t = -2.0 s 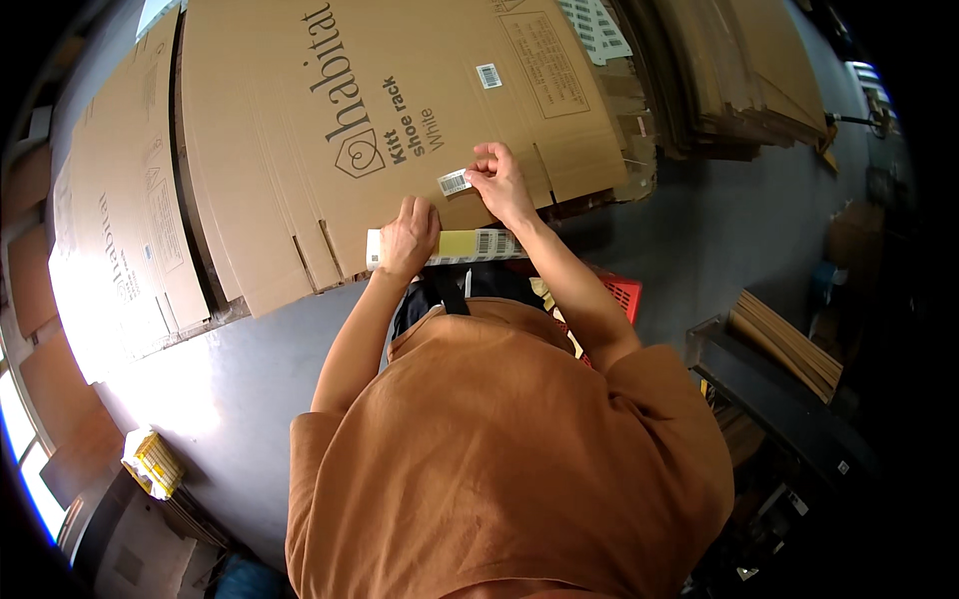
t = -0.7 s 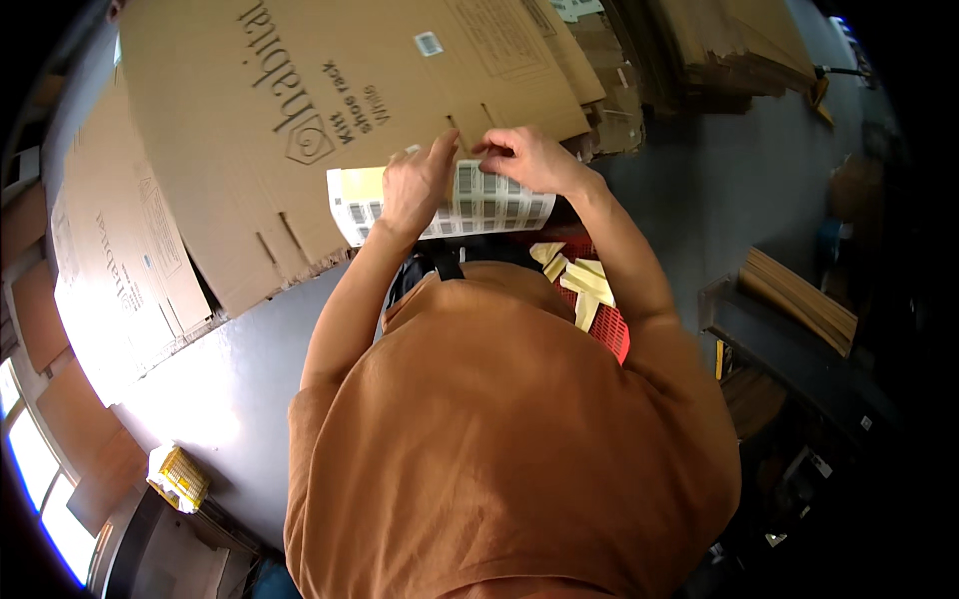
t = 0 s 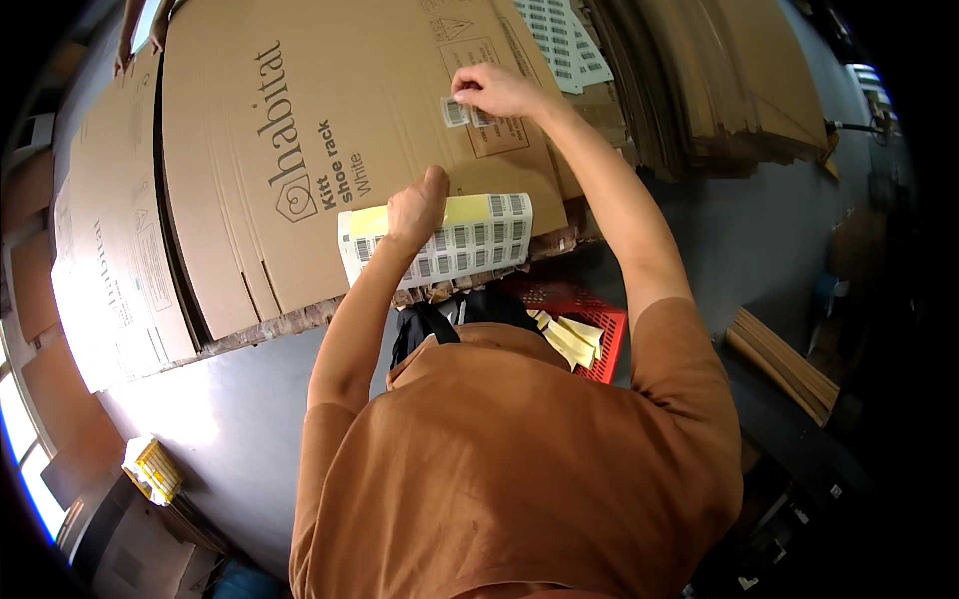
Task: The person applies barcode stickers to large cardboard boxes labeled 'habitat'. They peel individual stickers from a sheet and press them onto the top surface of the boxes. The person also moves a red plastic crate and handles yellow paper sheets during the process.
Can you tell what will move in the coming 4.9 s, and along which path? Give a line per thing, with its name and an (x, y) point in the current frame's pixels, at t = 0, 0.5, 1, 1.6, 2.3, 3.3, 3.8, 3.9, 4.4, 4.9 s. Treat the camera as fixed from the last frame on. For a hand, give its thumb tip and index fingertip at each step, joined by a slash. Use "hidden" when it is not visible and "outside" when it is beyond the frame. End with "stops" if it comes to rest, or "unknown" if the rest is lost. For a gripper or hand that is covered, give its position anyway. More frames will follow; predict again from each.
barcode sticker sheet: (437, 237) (430, 225) (389, 282) (372, 291) (375, 291) (408, 223) (427, 213) (427, 212) (365, 293) (375, 276)
barcode sticker: (454, 112) (419, 121) (416, 120) (416, 120) (416, 120) hidden hidden hidden hidden hidden
barcode sticker: (481, 115) (444, 124) (436, 149) (392, 222) hidden hidden hidden hidden hidden hidden
barcode sticker: hidden hidden hidden hidden hidden (499, 102) (478, 107) (476, 110) (420, 211) (421, 201)
left hand: (443, 187)/(437, 185) (436, 166)/(423, 136) (395, 248)/(394, 226) (390, 255)/(383, 226) (387, 252)/(382, 223) (447, 165)/(443, 144) (463, 144)/(454, 116) (464, 143)/(455, 115) (398, 257)/(394, 251) (418, 238)/(415, 206)
right hand: (456, 99)/(457, 98) (424, 112)/(426, 112) (444, 141)/(454, 119) (405, 213)/(417, 194) (448, 279)/(451, 260) (473, 81)/(474, 81) (452, 92)/(455, 91) (454, 99)/(457, 89) (434, 204)/(444, 177) (432, 194)/(446, 168)

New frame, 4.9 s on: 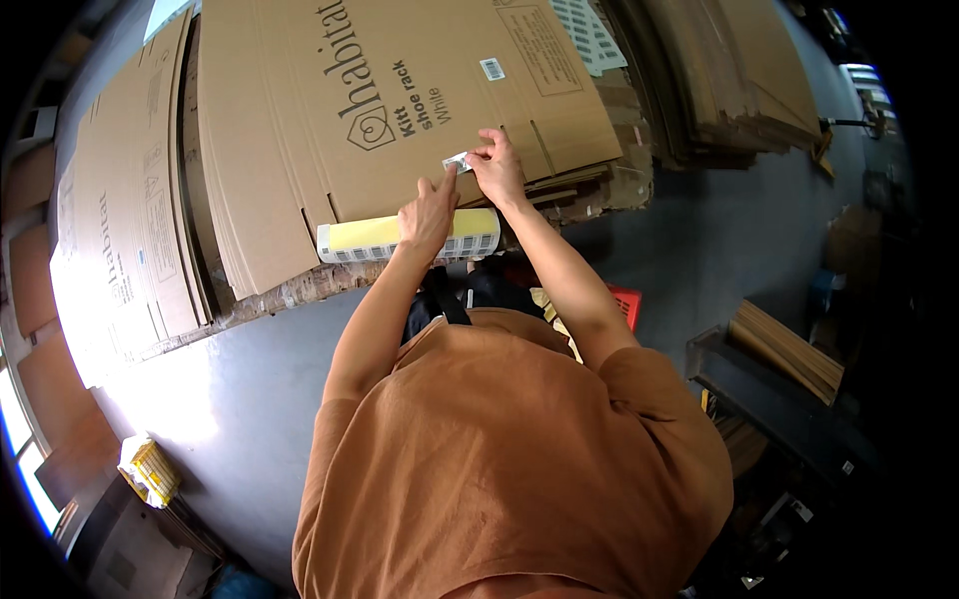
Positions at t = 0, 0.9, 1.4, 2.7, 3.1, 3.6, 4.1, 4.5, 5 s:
barcode sticker sheet: (409, 237) (473, 205) (499, 199) (423, 219) (493, 214) (515, 213) (533, 204) (515, 219) (520, 210)
barcode sticker: hidden hidden hidden hidden hidden hidden hidden (486, 82) (458, 87)
left hand: (454, 198)/(451, 168) (320, 179)/(287, 169) (399, 216)/(390, 170) (350, 205)/(349, 203) (438, 191)/(439, 179) (447, 162)/(439, 180) (445, 152)/(447, 171) (442, 179)/(437, 191) (477, 145)/(466, 143)
right hand: (468, 156)/(481, 134) (557, 195)/(571, 130) (601, 209)/(611, 152) (562, 160)/(575, 155) (458, 179)/(456, 165) (468, 175)/(468, 165) (488, 166)/(480, 162) (480, 83)/(479, 85) (455, 88)/(458, 89)

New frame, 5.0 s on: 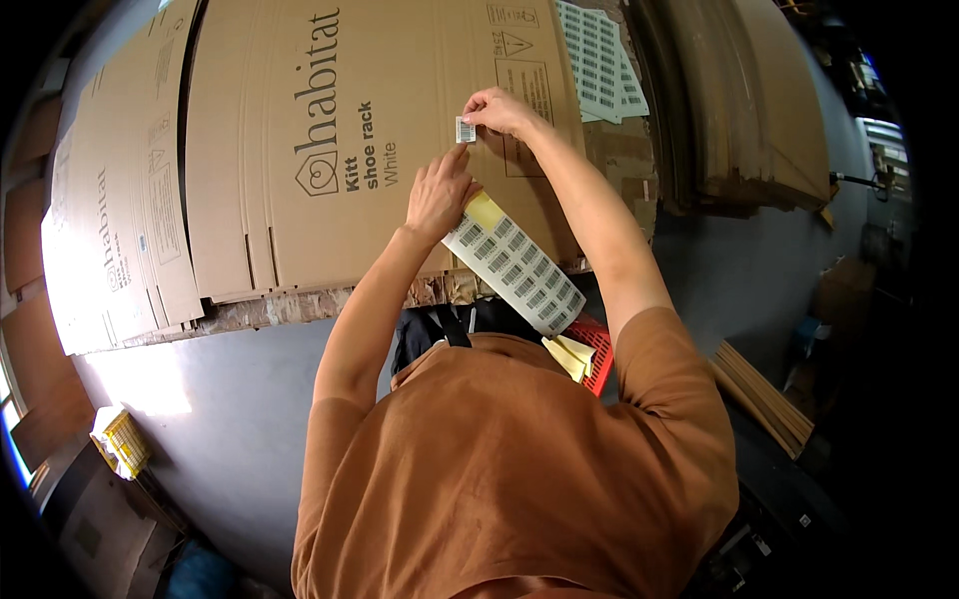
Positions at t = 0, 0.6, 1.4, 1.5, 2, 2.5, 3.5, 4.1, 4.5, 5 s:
barcode sticker sheet: (511, 264) (513, 257) (438, 307) (437, 304) (445, 302) (471, 286) (494, 259) (497, 250) (482, 274) (504, 233)
barcode sticker: hidden hidden hidden hidden hidden hidden hidden hidden (502, 172) (480, 131)
left hand: (477, 189)/(466, 184) (475, 183)/(463, 176) (413, 269)/(403, 266) (413, 263)/(402, 258) (418, 257)/(413, 243) (406, 246)/(403, 238) (444, 207)/(439, 173) (440, 197)/(436, 168) (440, 218)/(446, 200) (473, 176)/(477, 143)
right hand: (464, 120)/(467, 120) (468, 110)/(489, 76) (420, 214)/(438, 194) (424, 214)/(441, 193) (442, 207)/(452, 188) (475, 277)/(476, 260) (484, 237)/(480, 225) (483, 227)/(485, 219) (501, 152)/(505, 151) (468, 120)/(472, 119)

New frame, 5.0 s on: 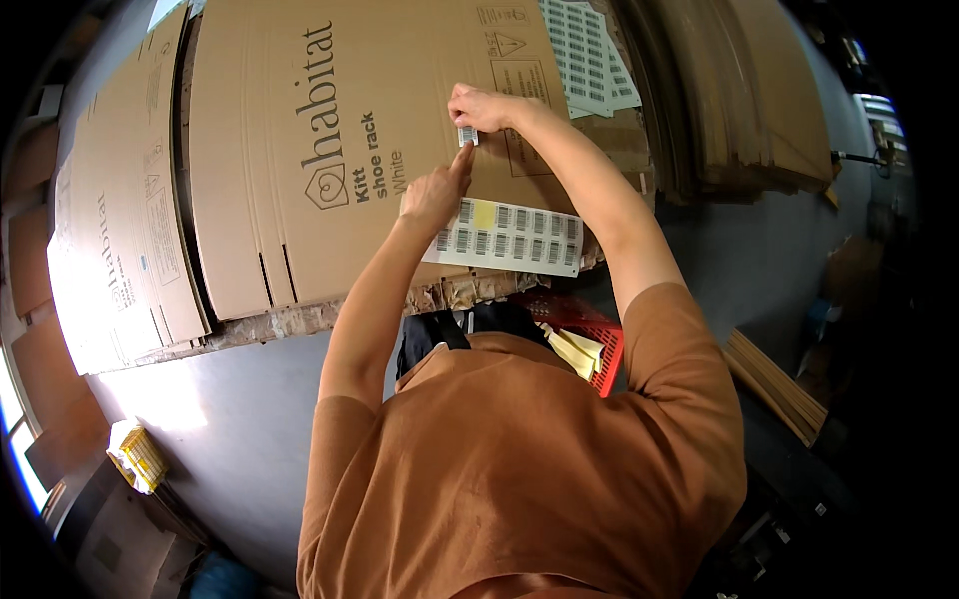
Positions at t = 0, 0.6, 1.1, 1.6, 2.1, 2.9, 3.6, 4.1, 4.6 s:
barcode sticker sheet: (501, 235) (500, 226) (491, 244) (471, 258) (425, 303) (430, 299) (483, 277) (467, 247) (472, 239)
barcode sticker: hidden hidden hidden (440, 248) (413, 220) (411, 228) hidden hidden hidden
left hand: (465, 180)/(467, 147) (455, 175)/(461, 145) (438, 194)/(428, 167) (415, 218)/(410, 202) (410, 257)/(404, 233) (401, 243)/(397, 222) (475, 228)/(468, 214) (456, 198)/(448, 191) (447, 186)/(442, 185)
right hand: (457, 124)/(461, 123) (467, 101)/(474, 92) (463, 226)/(462, 224) (453, 232)/(457, 229) (425, 209)/(430, 212) (452, 283)/(452, 251) (499, 256)/(496, 247) (484, 227)/(483, 211) (488, 216)/(484, 210)

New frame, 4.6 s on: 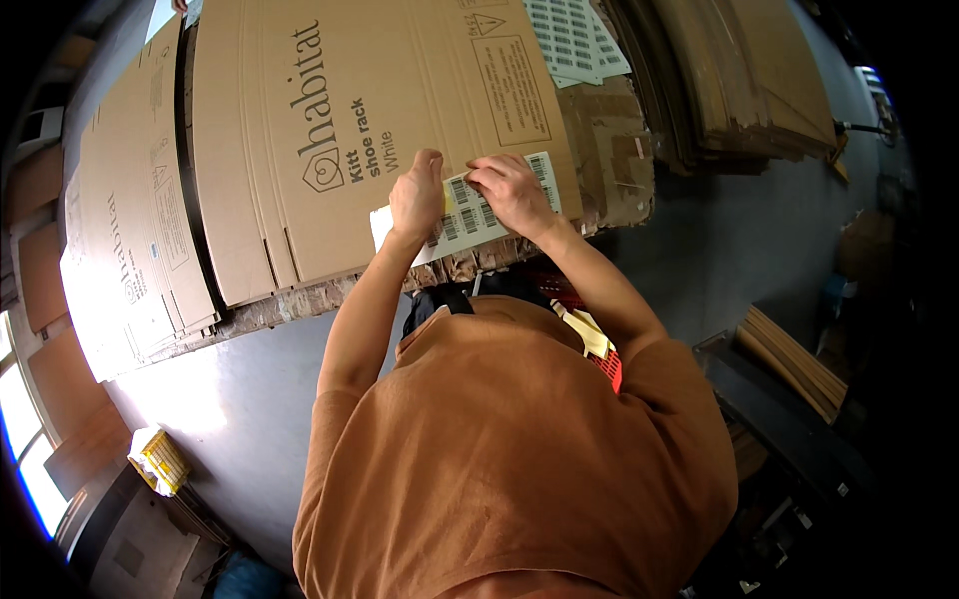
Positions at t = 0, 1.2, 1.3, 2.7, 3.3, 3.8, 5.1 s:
barcode sticker sheet: (466, 208) (459, 205) (458, 204) (442, 241) (409, 278) (408, 276) (423, 250)
left hand: (438, 159)/(434, 160) (460, 158)/(455, 129) (460, 157)/(455, 129) (424, 193)/(420, 171) (403, 240)/(402, 213) (408, 232)/(404, 209) (450, 204)/(448, 183)
right hand: (479, 183)/(474, 177) (443, 108)/(416, 85) (443, 107)/(420, 81) (448, 220)/(446, 217) (423, 193)/(429, 193) (435, 205)/(450, 190) (485, 238)/(476, 221)

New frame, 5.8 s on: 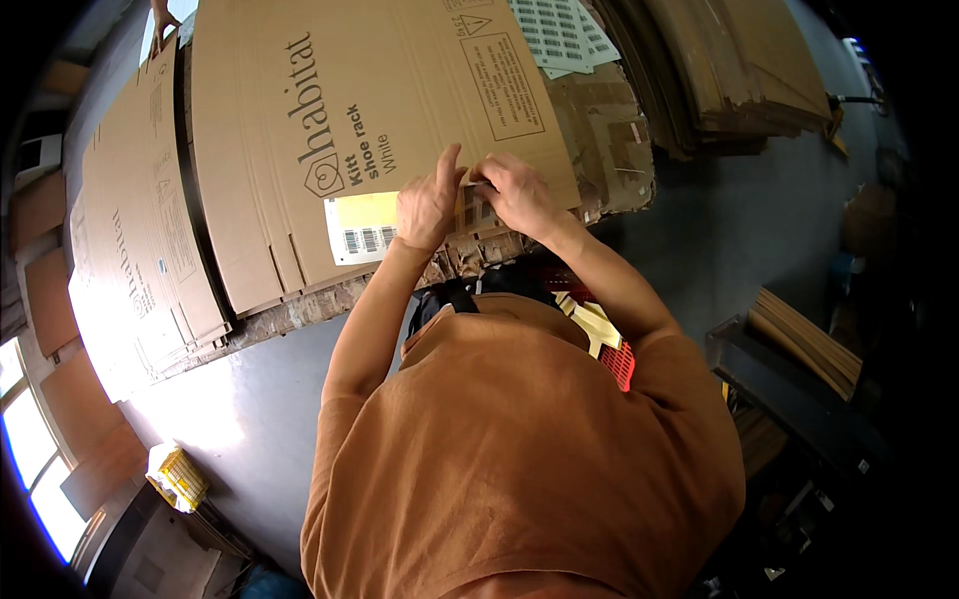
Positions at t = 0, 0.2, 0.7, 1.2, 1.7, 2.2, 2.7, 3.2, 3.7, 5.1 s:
barcode sticker sheet: (418, 222) (423, 222) (420, 224) (420, 205) (425, 201) (419, 234) (412, 253) (411, 257) (409, 254) (381, 274)
barcode sticker: hidden hidden (460, 130) (445, 112) stops
barcode sticker: hidden hidden hidden hidden hidden hidden hidden hidden (456, 218) (413, 199)
left hand: (458, 175)/(454, 148) (458, 167)/(450, 141) (442, 170)/(435, 169) (452, 154)/(446, 124) (453, 151)/(449, 126) (436, 178)/(428, 162) (426, 197)/(420, 184) (426, 200)/(421, 186) (425, 198)/(418, 188) (406, 236)/(418, 200)
right hand: (481, 188)/(480, 179) (487, 183)/(486, 179) (472, 119)/(473, 117) (450, 100)/(448, 104) (444, 96)/(446, 90) (467, 186)/(469, 187) (461, 214)/(460, 212) (463, 220)/(459, 216) (464, 215)/(463, 207) (429, 204)/(434, 187)

